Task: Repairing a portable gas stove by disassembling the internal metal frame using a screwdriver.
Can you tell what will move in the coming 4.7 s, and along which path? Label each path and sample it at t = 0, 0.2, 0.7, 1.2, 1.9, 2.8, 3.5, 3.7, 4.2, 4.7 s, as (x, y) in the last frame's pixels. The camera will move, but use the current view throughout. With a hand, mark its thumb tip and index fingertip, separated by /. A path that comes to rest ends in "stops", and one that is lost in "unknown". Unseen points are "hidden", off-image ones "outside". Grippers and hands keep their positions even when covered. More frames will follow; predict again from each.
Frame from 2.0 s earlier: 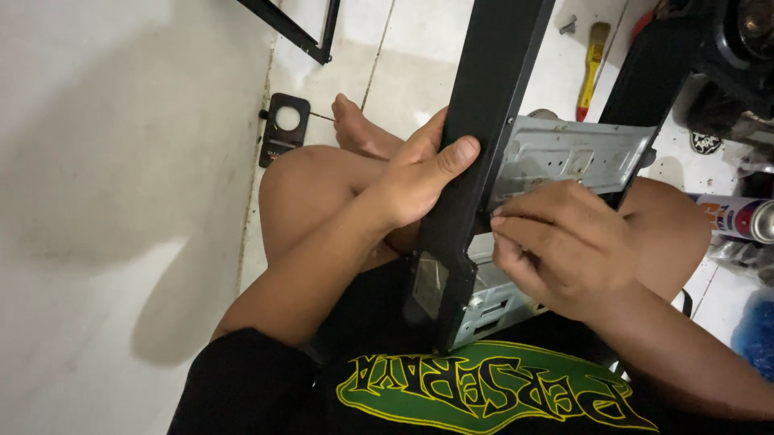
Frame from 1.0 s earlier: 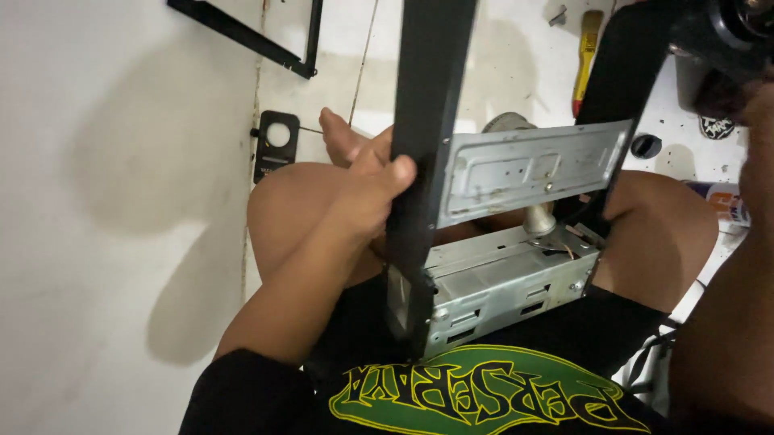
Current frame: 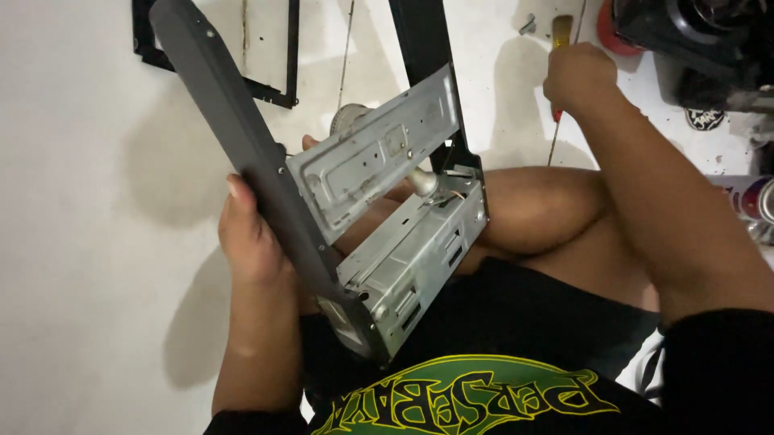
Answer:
black and silver stove frame: (363, 187) (351, 189) (357, 187) (364, 185) (339, 188) (348, 184) (339, 186) (350, 178) (358, 183) (345, 193)
black-handled screwdriver: hidden hidden hidden (504, 121) (360, 255) (361, 257) (352, 253) (355, 255) (389, 232) (449, 196)
left hand: (227, 186)/(276, 166) (224, 186)/(271, 149) (220, 181)/(284, 155) (246, 175)/(284, 153) (236, 188)/(287, 151) (249, 182)/(288, 150) (243, 181)/(282, 178) (257, 182)/(294, 153) (261, 179)/(293, 149) (250, 181)/(289, 166)
right hand: (565, 85)/(575, 79) (555, 42)/(554, 34) (548, 49)/(553, 43) (470, 127)/(469, 114) (321, 245)/(313, 245) (327, 244)/(319, 247) (314, 240)/(308, 234) (318, 239)/(311, 237) (355, 219)/(345, 233) (433, 174)/(439, 157)

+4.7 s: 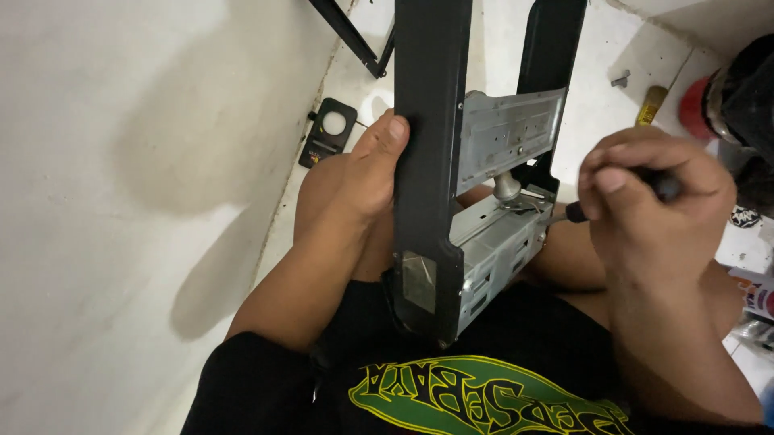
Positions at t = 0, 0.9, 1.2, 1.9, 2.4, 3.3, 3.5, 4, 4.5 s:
black-handled screwdriver: (611, 202) (502, 235) (502, 237) (497, 246) (506, 238) (507, 222) (509, 223) (512, 212) (514, 216)
left hand: (398, 123)/(426, 125) (401, 123)/(430, 115) (405, 128)/(429, 117) (408, 126)/(435, 124) (404, 127)/(428, 122) (402, 126)/(426, 128) (405, 126)/(426, 132) (404, 123)/(420, 132) (400, 123)/(411, 139)
right hand: (604, 177)/(619, 163) (465, 206)/(483, 203) (469, 199)/(485, 208) (461, 204)/(478, 209) (463, 206)/(479, 196) (454, 211)/(476, 183) (456, 210)/(481, 182) (455, 210)/(484, 176) (455, 218)/(478, 184)

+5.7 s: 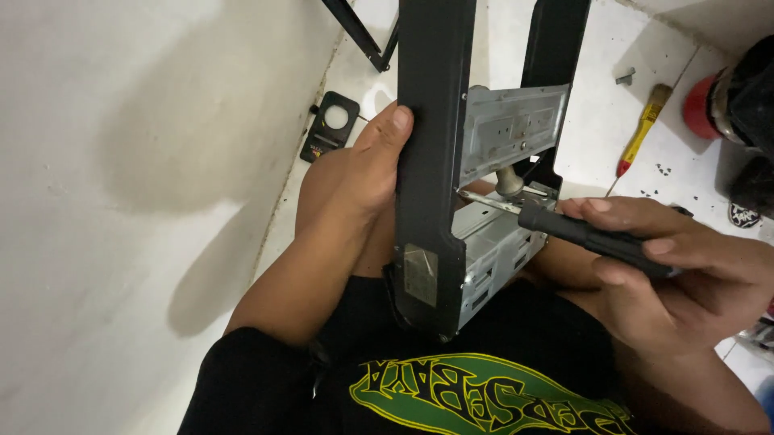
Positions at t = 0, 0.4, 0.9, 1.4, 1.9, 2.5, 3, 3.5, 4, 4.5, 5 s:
black-handled screwdriver: (578, 234) (574, 238) (571, 238) (568, 218) (567, 215) (557, 211) (557, 210) (557, 214) (554, 207) (562, 216) (557, 218)
right hand: (600, 275)/(678, 244) (590, 274)/(645, 255) (586, 272)/(633, 255) (580, 243)/(636, 201) (580, 234)/(603, 175) (569, 239)/(593, 201) (565, 229)/(604, 181) (558, 247)/(582, 194) (543, 239)/(597, 192) (571, 235)/(599, 190) (567, 239)/(622, 185)

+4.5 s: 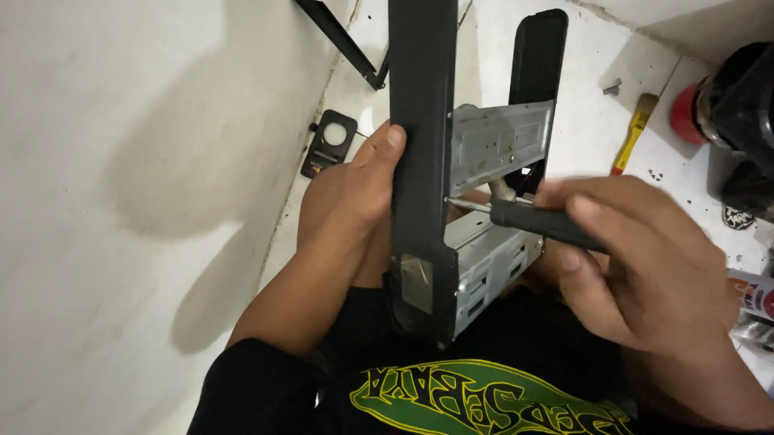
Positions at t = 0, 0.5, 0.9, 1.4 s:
right hand: (552, 241)/(570, 197) (549, 246)/(589, 191) (547, 256)/(562, 197) (548, 253)/(577, 201)

